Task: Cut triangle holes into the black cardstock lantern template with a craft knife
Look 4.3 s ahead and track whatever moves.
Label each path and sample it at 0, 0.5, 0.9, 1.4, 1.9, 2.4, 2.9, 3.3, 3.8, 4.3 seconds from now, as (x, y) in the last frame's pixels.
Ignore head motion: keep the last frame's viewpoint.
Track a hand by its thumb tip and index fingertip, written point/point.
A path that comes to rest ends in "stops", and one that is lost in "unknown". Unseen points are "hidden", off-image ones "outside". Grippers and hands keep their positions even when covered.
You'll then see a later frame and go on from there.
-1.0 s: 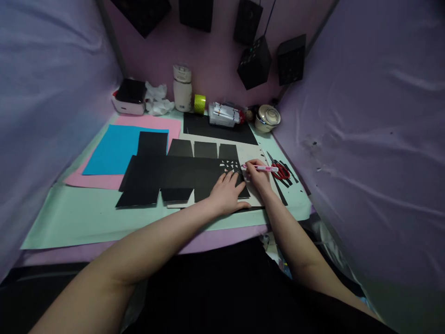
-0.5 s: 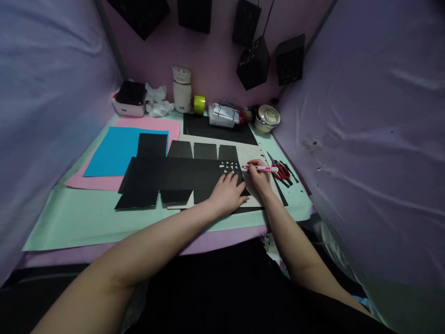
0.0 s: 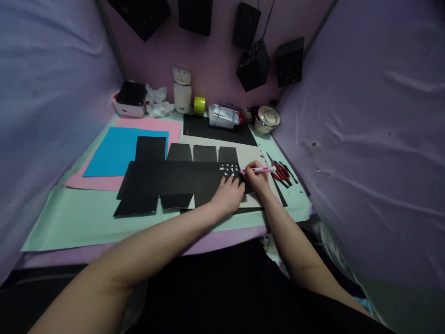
pink craft knife: (259, 170) (259, 172) (265, 168) (260, 169) (259, 170) (256, 171) (266, 169) (271, 168) (255, 171) (259, 169)
left hand: (238, 191)/(243, 184) (240, 191)/(244, 182) (239, 190)/(245, 179) (241, 188)/(247, 175) (241, 189)/(249, 177) (246, 197)/(247, 177) (248, 198)/(245, 181) (249, 199)/(245, 184) (250, 198)/(240, 181) (249, 197)/(241, 182)
right hand: (248, 168)/(249, 171) (249, 170)/(249, 173) (258, 161)/(257, 157) (248, 167)/(251, 161) (247, 169)/(250, 162) (246, 170)/(247, 162) (261, 162)/(264, 160) (265, 161)/(265, 155) (246, 172)/(243, 167) (250, 165)/(249, 172)

